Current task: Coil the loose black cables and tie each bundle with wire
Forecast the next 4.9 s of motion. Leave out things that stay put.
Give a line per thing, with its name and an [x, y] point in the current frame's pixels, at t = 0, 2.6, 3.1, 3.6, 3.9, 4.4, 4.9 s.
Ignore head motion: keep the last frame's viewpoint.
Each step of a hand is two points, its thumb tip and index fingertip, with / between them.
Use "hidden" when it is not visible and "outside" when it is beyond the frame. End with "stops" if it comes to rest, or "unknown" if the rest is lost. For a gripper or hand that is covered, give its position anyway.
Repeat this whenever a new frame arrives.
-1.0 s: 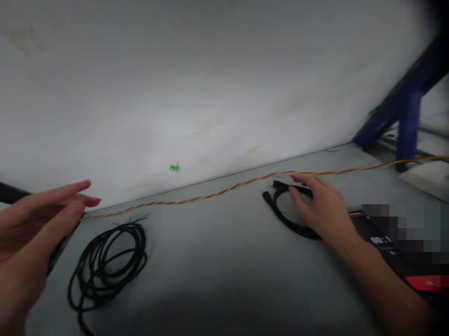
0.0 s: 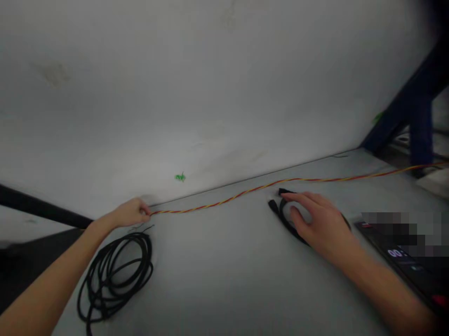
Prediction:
black HDMI cable: [118, 275] hidden hidden [35, 308] [183, 252] [219, 245] [229, 268]
thin black twist tie: hidden [247, 239] [224, 229] stops
right hand: [292, 209]/[281, 197] [260, 244]/[252, 240] [247, 252]/[240, 240] [209, 238]/[179, 285] [225, 229]/[222, 244] [240, 215]/[245, 229] [241, 228]/[249, 236]

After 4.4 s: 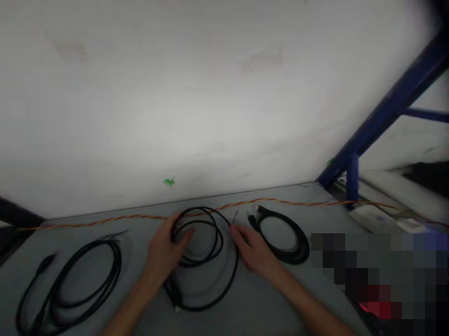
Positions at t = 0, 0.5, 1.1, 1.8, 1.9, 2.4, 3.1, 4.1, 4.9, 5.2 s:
black HDMI cable: [201, 257] [209, 281] [212, 298] [210, 279] [208, 284] [211, 312] [217, 300] [216, 284] [228, 292] [214, 272]
left hand: [193, 229]/[180, 211] [204, 251]/[208, 235] [176, 230]/[182, 233] [174, 231]/[173, 231] [176, 229]/[176, 228] [203, 253]/[211, 246] [204, 261]/[213, 256] [200, 255]/[203, 248] [192, 293]/[204, 299] [195, 297]/[197, 296]
right hand: [228, 227]/[228, 242] [226, 240]/[231, 249] [225, 250]/[215, 236] [228, 243]/[225, 242] [226, 247]/[221, 243] [214, 267]/[207, 260] [224, 248]/[214, 249] [222, 253]/[215, 242] [221, 248]/[215, 239] [224, 250]/[223, 257]

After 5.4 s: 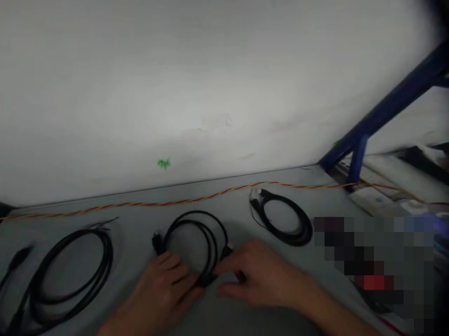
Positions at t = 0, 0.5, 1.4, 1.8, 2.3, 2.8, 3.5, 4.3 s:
black HDMI cable: [195, 247] [197, 248] [198, 257] [197, 257] [195, 256] [200, 260] [203, 253] [203, 251]
left hand: [202, 285]/[201, 282] [201, 287]/[211, 275] [178, 247]/[184, 232] [169, 264]/[158, 267] [144, 262]/[150, 259] [124, 250]/[127, 243] [155, 287]/[153, 307] [194, 264]/[198, 255]

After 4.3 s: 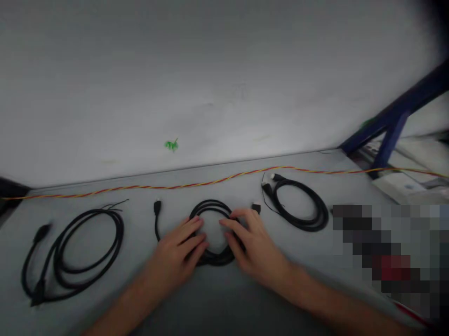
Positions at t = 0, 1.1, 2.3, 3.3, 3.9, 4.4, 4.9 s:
black HDMI cable: [212, 232] [214, 235] [216, 252] [213, 261] [211, 277] [208, 294] [209, 267]
left hand: [203, 245]/[207, 237] [193, 242]/[202, 223] [193, 233]/[208, 214] [209, 250]/[220, 224] [213, 264]/[223, 234] [201, 234]/[205, 220] [198, 256]/[208, 242]
right hand: [231, 234]/[219, 224] [235, 227]/[230, 226] [229, 227]/[218, 226] [255, 245]/[244, 238] [234, 248]/[226, 230] [234, 250]/[213, 234] [231, 227]/[213, 218]

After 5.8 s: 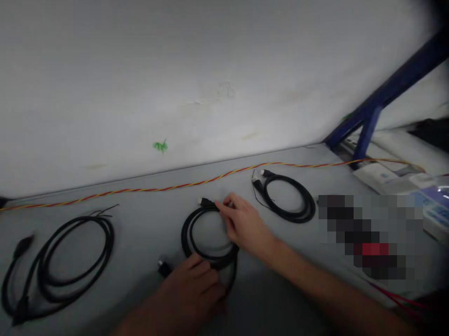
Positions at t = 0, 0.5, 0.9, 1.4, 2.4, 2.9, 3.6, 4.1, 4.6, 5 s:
black HDMI cable: [209, 238] [213, 236] [219, 240] [223, 249] [216, 263] [216, 263] [204, 259] [208, 264] stops
thin black twist tie: [254, 193] [254, 193] [254, 193] [254, 193] [254, 193] [254, 193] [254, 193] [254, 193] [236, 191] [221, 247]
left hand: [226, 303]/[222, 302] [179, 253]/[179, 254] [186, 243]/[185, 239] [201, 273]/[205, 228] [219, 291]/[224, 236] [216, 275]/[214, 225] [191, 235]/[194, 222] [192, 233]/[193, 227] stops
right hand: [227, 217]/[213, 206] [229, 218]/[212, 208] [229, 220]/[211, 210] [227, 223]/[208, 217] [273, 182]/[269, 182] [264, 189]/[259, 191] [217, 238]/[200, 218] [225, 211]/[220, 204] [244, 198]/[243, 200] [236, 257]/[238, 269]

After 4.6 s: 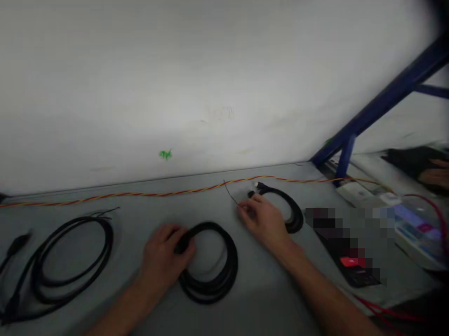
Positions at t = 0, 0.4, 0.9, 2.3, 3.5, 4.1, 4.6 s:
thin black twist tie: [234, 200] [218, 251] [199, 241] [190, 224] stops
right hand: [241, 207]/[240, 208] [232, 259]/[233, 271] [207, 253]/[210, 258] [198, 214]/[193, 203] [198, 224]/[189, 221] [192, 218]/[189, 215] [194, 216]/[179, 212]

